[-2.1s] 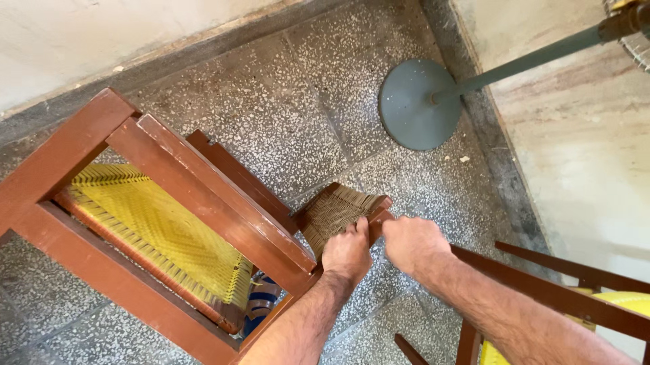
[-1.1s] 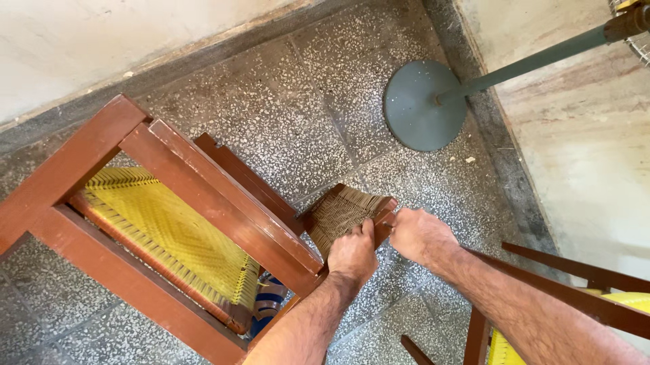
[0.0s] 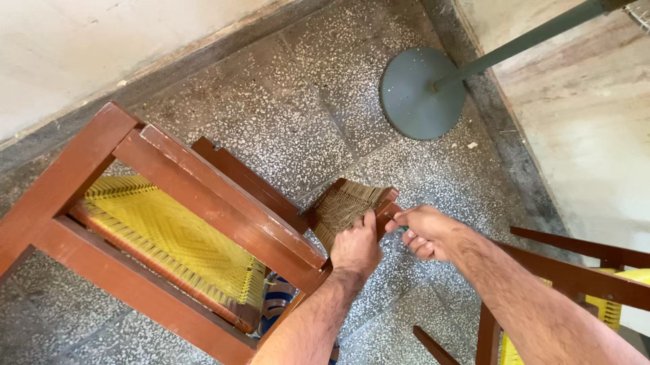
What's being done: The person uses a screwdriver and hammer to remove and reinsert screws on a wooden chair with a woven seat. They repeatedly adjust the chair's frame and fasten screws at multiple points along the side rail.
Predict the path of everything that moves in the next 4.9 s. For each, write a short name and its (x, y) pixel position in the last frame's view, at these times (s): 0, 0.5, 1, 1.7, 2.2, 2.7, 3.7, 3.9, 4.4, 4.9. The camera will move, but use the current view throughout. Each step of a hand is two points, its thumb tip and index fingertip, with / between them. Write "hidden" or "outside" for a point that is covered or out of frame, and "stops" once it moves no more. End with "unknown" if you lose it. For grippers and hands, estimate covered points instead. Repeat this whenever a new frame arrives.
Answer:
woven chair backrest with wooden frame: (347, 209) (346, 206) (346, 206) (358, 221) hidden hidden hidden hidden hidden (419, 328)
small teal-handled screwdriver: (402, 228) hidden hidden hidden outside outside outside outside outside hidden
long screwdriver with red and black handle: hidden hidden hidden hidden hidden hidden outside outside outside (427, 352)
left hand: (369, 241)/(366, 218) (369, 238)/(367, 210) (367, 237)/(367, 213) (373, 241)/(369, 224) outside outside outside outside outside outside/(361, 363)
right hand: (401, 221)/(391, 233) (395, 217)/(398, 225) (398, 230)/(401, 226) (397, 266)/(390, 252) outside/(286, 363) outside outside outside outside outside

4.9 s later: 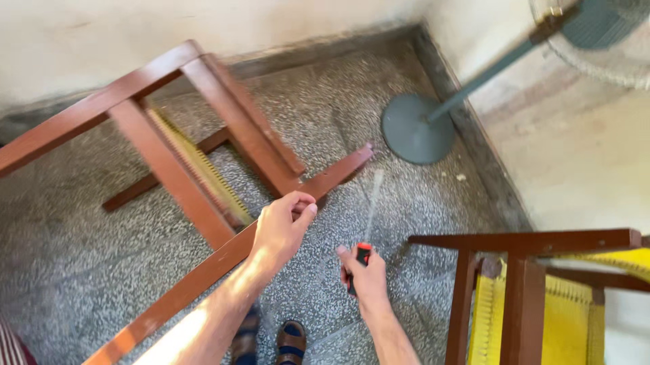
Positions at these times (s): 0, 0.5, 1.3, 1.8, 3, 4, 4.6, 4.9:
woven chair backrest with wooden frame: (350, 168) (355, 175) (360, 181) (382, 177) (365, 131) (371, 132) (375, 139) (377, 141)
long screwdriver with red and black handle: (368, 235) (355, 218) (354, 224) (408, 211) (396, 128) (393, 129) (380, 127) (382, 131)
left hand: (312, 206)/(310, 202) (355, 191)/(355, 158) (366, 182)/(373, 152) (370, 181)/(366, 145) (363, 177)/(345, 171) (362, 184)/(346, 174) (361, 183)/(343, 160) (360, 183)/(346, 157)
right hand: (338, 250)/(351, 264) (317, 222)/(337, 217) (332, 220)/(352, 212) (380, 222)/(392, 216) (368, 142)/(381, 144) (395, 154)/(396, 127) (387, 147)/(385, 130) (386, 150)/(388, 132)

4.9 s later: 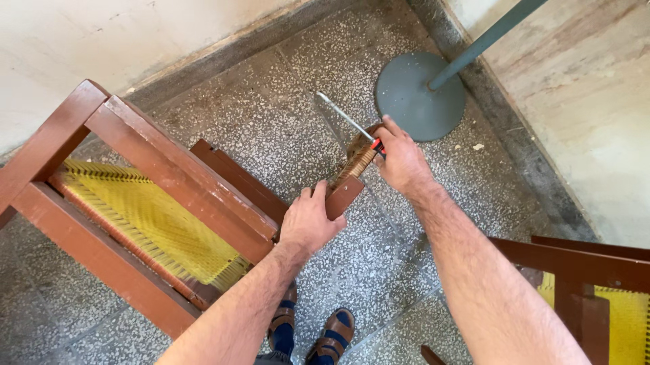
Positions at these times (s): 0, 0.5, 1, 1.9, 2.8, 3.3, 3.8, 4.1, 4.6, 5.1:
woven chair backrest with wooden frame: (356, 162) (368, 185) (368, 206) (364, 203) (359, 201) (361, 201) (359, 198) (360, 198) (361, 195) (358, 193)
long screwdriver with red and black handle: (366, 134) (390, 163) (397, 208) (374, 248) (366, 244) (367, 238) (364, 236) (366, 235) (379, 202) (374, 194)
left hand: (343, 220)/(321, 182) (344, 229)/(319, 185) (352, 216)/(317, 170) (323, 189)/(313, 170) (337, 203)/(308, 171) (342, 200)/(311, 170) (340, 200)/(311, 169) (341, 199)/(311, 168) (351, 214)/(309, 168) (340, 224)/(307, 170)
right hand: (375, 162)/(374, 135) (400, 189)/(402, 172) (395, 229)/(408, 219) (385, 268)/(379, 267) (373, 257)/(373, 266) (369, 258)/(376, 239) (369, 256)/(374, 237) (365, 245)/(368, 227) (383, 207)/(378, 205) (386, 198)/(379, 199)

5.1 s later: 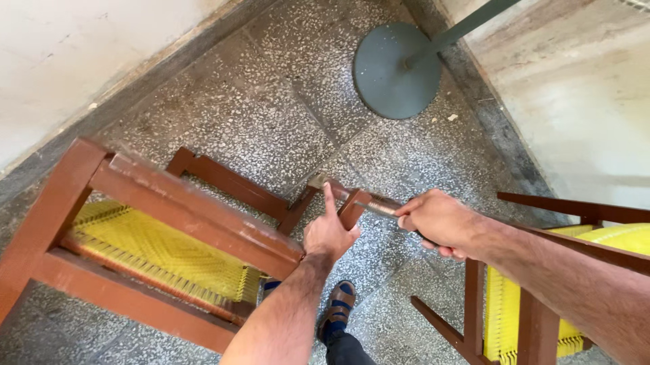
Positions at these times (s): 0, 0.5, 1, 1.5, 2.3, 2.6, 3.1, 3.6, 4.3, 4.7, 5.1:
long screwdriver with red and black handle: (394, 215) (391, 216) (391, 224) (386, 243) (391, 247) (389, 245) (387, 232) (391, 225) (390, 218) (391, 220) (392, 215)
left hand: (355, 230)/(319, 183) (353, 232)/(319, 183) (362, 218)/(319, 186) (357, 214)/(319, 183) stops
right hand: (407, 221)/(397, 216) (397, 228)/(389, 226) (401, 235)/(390, 228) (386, 257)/(383, 240) (397, 263)/(396, 245) (393, 261)/(392, 244) (391, 245)/(385, 233) (399, 230)/(390, 225) (404, 226)/(392, 227) (404, 225)/(398, 229) (406, 229)/(404, 224)

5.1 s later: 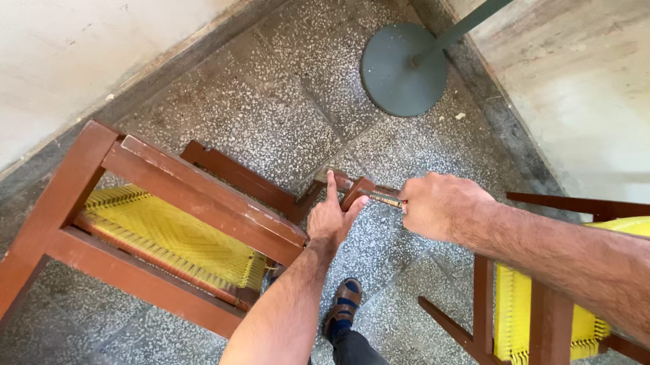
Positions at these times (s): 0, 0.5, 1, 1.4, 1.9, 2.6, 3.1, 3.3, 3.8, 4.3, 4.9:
long screwdriver with red and black handle: (399, 202) (388, 202) (404, 235) (404, 231) (403, 229) (398, 212) (394, 204) (393, 206) (392, 199) (390, 196) (408, 217)
left hand: (366, 202)/(324, 172) (367, 202)/(325, 171) (364, 201)/(324, 170) (371, 217)/(333, 171) (361, 222)/(349, 177) stops
right hand: (413, 215)/(411, 211) (416, 224)/(419, 217) (417, 249)/(411, 235) (412, 248)/(411, 237) (411, 243)/(405, 223) (408, 224)/(406, 227) (404, 206)/(403, 224) (404, 212)/(395, 212) (399, 200)/(395, 209) (404, 213)/(410, 211) (420, 230)/(422, 221)

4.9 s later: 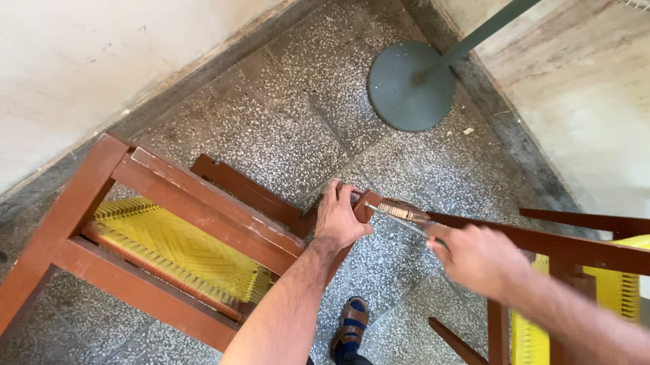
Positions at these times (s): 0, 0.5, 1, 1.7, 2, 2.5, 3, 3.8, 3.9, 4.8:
woven chair backrest with wooden frame: (383, 205) (382, 191) (333, 182) (332, 195) (340, 194) (348, 192) (349, 196) (351, 198) (352, 196) (331, 200)
long screwdriver with red and black handle: (419, 231) (404, 246) (389, 219) (385, 219) (385, 218) (389, 237) (402, 236) (414, 231) (418, 229) (404, 234)
left hand: (371, 232)/(353, 189) (363, 226)/(344, 194) (367, 223)/(344, 210) (354, 233)/(335, 194) (356, 229)/(338, 215) (357, 227)/(340, 210) (357, 229)/(344, 204) (359, 224)/(343, 196) (361, 224)/(344, 186) (363, 228)/(345, 207)
right hand: (433, 244)/(435, 235) (389, 268)/(397, 262) (373, 235)/(381, 231) (371, 231)/(374, 231) (371, 234)/(376, 232) (391, 252)/(388, 247) (409, 255)/(412, 240) (419, 252)/(425, 233) (420, 258)/(424, 240) (409, 248)/(410, 238)

